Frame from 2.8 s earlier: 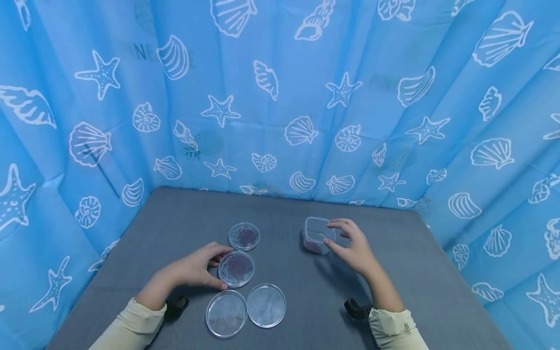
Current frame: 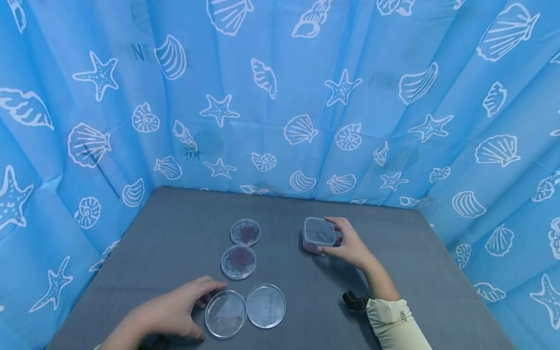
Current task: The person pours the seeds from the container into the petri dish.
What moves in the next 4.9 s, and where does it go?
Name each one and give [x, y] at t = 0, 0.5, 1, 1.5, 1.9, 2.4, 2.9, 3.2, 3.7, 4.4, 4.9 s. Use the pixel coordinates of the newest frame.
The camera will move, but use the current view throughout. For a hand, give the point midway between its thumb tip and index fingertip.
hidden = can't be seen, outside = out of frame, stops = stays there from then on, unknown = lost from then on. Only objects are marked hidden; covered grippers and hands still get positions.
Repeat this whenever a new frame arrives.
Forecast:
clear petri dish base: [226, 314] [227, 311] [230, 302] [233, 298] stops
square plastic seed container: [318, 235] [318, 235] [318, 235] [314, 234] [295, 238] [272, 250] [260, 264] [257, 267] [256, 269] [252, 271] [252, 271]
left hand: [224, 311] [235, 311] [237, 300] [238, 296] stops
right hand: [327, 233] [330, 230] [330, 233] [325, 234] [307, 238] [284, 249] [269, 263] [263, 268] [258, 272] [252, 274] [250, 275]

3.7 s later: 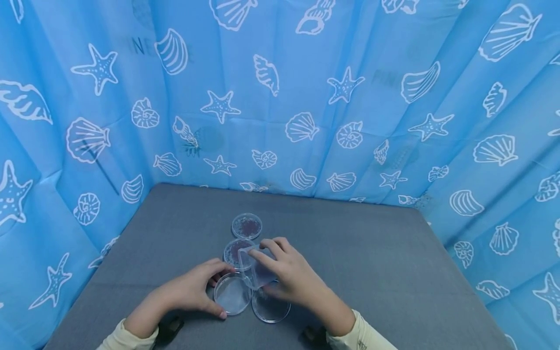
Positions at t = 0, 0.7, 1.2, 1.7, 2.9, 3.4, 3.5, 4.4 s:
square plastic seed container: [258, 266] [254, 269] [254, 269] [254, 269] [257, 259] [287, 231] [293, 227] [305, 229]
right hand: [259, 270] [254, 272] [252, 273] [251, 273] [267, 259] [300, 232] [306, 229] [322, 225]

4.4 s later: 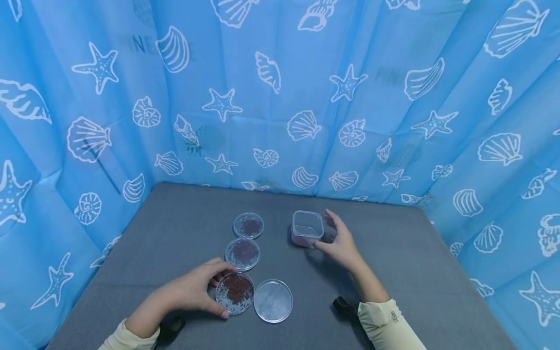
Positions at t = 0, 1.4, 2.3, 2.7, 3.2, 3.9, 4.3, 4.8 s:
clear petri dish lid: [273, 300] [273, 300] [274, 301] [273, 300] [281, 290] [292, 272] [281, 273] [268, 282]
right hand: [324, 225] [288, 295] [287, 298] [288, 296] [292, 281] [295, 264] [286, 267] [272, 286]

